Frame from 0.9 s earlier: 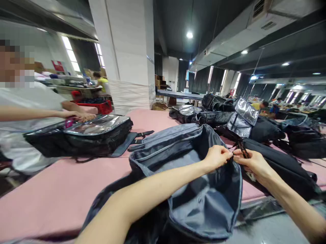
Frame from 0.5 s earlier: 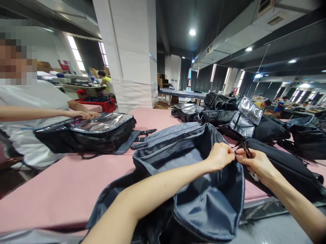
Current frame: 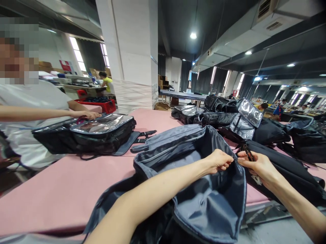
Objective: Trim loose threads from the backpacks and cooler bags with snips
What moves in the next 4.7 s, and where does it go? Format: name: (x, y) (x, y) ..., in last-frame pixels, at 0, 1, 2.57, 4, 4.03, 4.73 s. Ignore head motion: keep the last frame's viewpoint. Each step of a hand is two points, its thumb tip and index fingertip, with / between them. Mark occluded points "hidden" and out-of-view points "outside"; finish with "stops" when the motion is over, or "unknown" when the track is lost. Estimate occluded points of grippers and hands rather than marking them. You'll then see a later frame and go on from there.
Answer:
black backpack with grey-blue lining: (187, 186) (188, 187) (188, 190) (190, 185) (190, 185) (227, 163)
small black thread snips: (249, 153) (240, 157) (257, 162) (251, 169) (253, 169) (247, 168)
left hand: (233, 162)/(229, 160) (230, 161)/(230, 159) (237, 204)/(238, 197) (241, 172)/(241, 168) (242, 172)/(241, 168) (247, 166)/(237, 168)
right hand: (237, 157)/(238, 155) (250, 158)/(248, 162) (244, 165)/(245, 164) (254, 171)/(252, 170) (254, 172)/(252, 170) (248, 169)/(248, 168)

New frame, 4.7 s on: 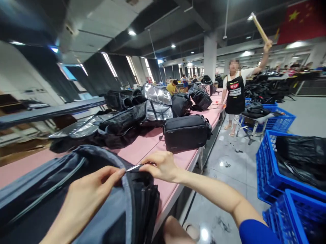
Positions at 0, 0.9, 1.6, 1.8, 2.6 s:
black backpack with grey-blue lining: (87, 200) outside (80, 204) (82, 202) outside
small black thread snips: (138, 167) (150, 152) (130, 168) (132, 167) (135, 164)
left hand: (126, 172)/(121, 180) (120, 169)/(119, 180) (115, 177)/(116, 180) (114, 176)/(113, 177) (112, 171)/(115, 175)
right hand: (138, 168)/(140, 165) (151, 154)/(150, 155) (132, 168)/(132, 166) (133, 167)/(132, 164) (136, 165)/(135, 165)

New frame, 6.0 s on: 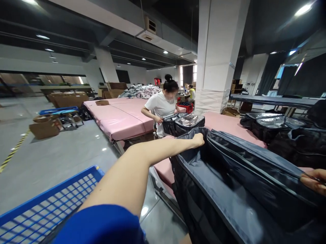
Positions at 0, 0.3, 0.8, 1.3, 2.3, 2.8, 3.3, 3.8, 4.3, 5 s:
black backpack with grey-blue lining: (244, 190) (237, 180) (228, 175) (229, 177) (231, 186) (234, 184) (232, 185) (232, 186) (230, 187) (220, 180)
small black thread snips: hidden hidden (211, 149) (209, 151) (208, 152) (211, 151) (208, 150) (208, 151) (210, 150) (221, 140)
left hand: (207, 147)/(205, 147) (207, 147)/(205, 146) (202, 146)/(203, 147) (201, 147)/(204, 147) (200, 147)/(203, 147) (199, 147)/(203, 147) (200, 146)/(203, 146) (200, 147)/(203, 147) (181, 125)/(181, 128) (177, 163)/(176, 162)

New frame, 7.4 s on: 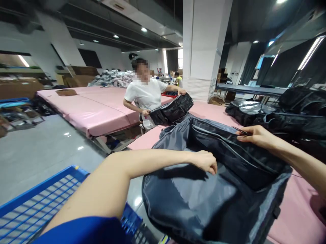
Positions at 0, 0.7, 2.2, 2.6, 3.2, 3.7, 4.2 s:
black backpack with grey-blue lining: (216, 182) (216, 170) (212, 168) (212, 170) (204, 174) (219, 171) (218, 173)
small black thread snips: (242, 131) (231, 125) (232, 129) (235, 134) (264, 145) (261, 144) (259, 144)
left hand: (218, 175)/(218, 176) (216, 128)/(214, 130) (221, 132)/(221, 133) (224, 135)/(223, 136) (224, 135)/(226, 136) (192, 119)/(192, 119) (216, 128)/(212, 129)
right hand: (236, 138)/(236, 138) (231, 132)/(232, 123) (237, 130)/(236, 128) (243, 134)/(244, 135) (271, 146)/(267, 145) unknown

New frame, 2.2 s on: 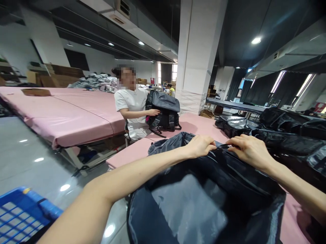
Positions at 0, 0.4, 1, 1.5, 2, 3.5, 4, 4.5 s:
black backpack with grey-blue lining: (206, 190) (206, 192) (199, 197) (213, 192) (213, 195) (214, 217) (217, 224) (221, 231)
small black thread snips: (226, 146) (229, 151) (256, 164) (254, 163) (251, 162) hidden hidden (220, 157)
left hand: (216, 149)/(215, 149) (218, 153)/(217, 153) (218, 152)/(220, 154) (186, 134)/(185, 134) (210, 144)/(206, 145) (214, 152)/(216, 146) unknown
right hand: (231, 147)/(229, 146) (237, 152)/(237, 153) (263, 166)/(258, 164) unknown

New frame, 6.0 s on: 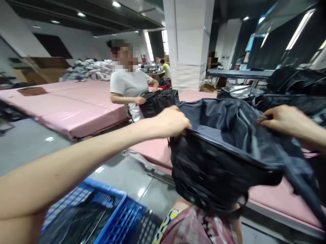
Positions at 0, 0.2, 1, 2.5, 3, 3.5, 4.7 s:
black backpack with grey-blue lining: (229, 152) (245, 160) (232, 155) hidden hidden (238, 146) (233, 153)
small black thread snips: (264, 119) (267, 132) (268, 135) hidden hidden (258, 141) (246, 133)
left hand: (183, 130)/(186, 134) (208, 134)/(213, 129) (215, 125)/(217, 127) unknown
right hand: (257, 123)/(261, 124) (256, 133)/(255, 136) (255, 140)/(254, 137) unknown

